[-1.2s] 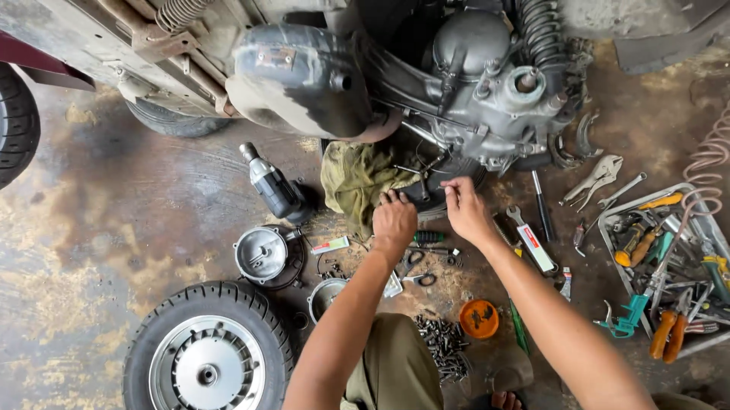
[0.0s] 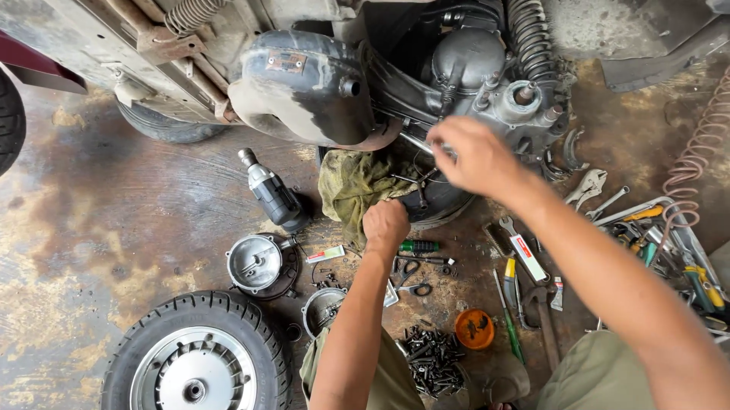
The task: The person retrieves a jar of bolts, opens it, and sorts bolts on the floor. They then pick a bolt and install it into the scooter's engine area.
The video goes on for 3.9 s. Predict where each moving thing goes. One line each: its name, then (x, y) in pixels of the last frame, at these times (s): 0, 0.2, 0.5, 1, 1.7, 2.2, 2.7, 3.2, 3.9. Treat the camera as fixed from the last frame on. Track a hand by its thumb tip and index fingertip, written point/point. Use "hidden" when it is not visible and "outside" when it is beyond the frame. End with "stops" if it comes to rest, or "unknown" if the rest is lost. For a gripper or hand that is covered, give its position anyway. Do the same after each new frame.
small metal bolt: (453, 103) (458, 81) (454, 69) (455, 75) hidden hidden hidden hidden hidden
left hand: (399, 212)/(394, 220) (394, 213)/(393, 220) (396, 202)/(398, 216) (425, 86)/(427, 81) stops
right hand: (431, 146)/(427, 137) (468, 85)/(462, 75) (462, 74)/(457, 65) (459, 82)/(455, 72) (452, 75)/(450, 73) (453, 75)/(453, 73) (457, 76)/(450, 73) (454, 76)/(448, 73) (461, 66)/(446, 63)

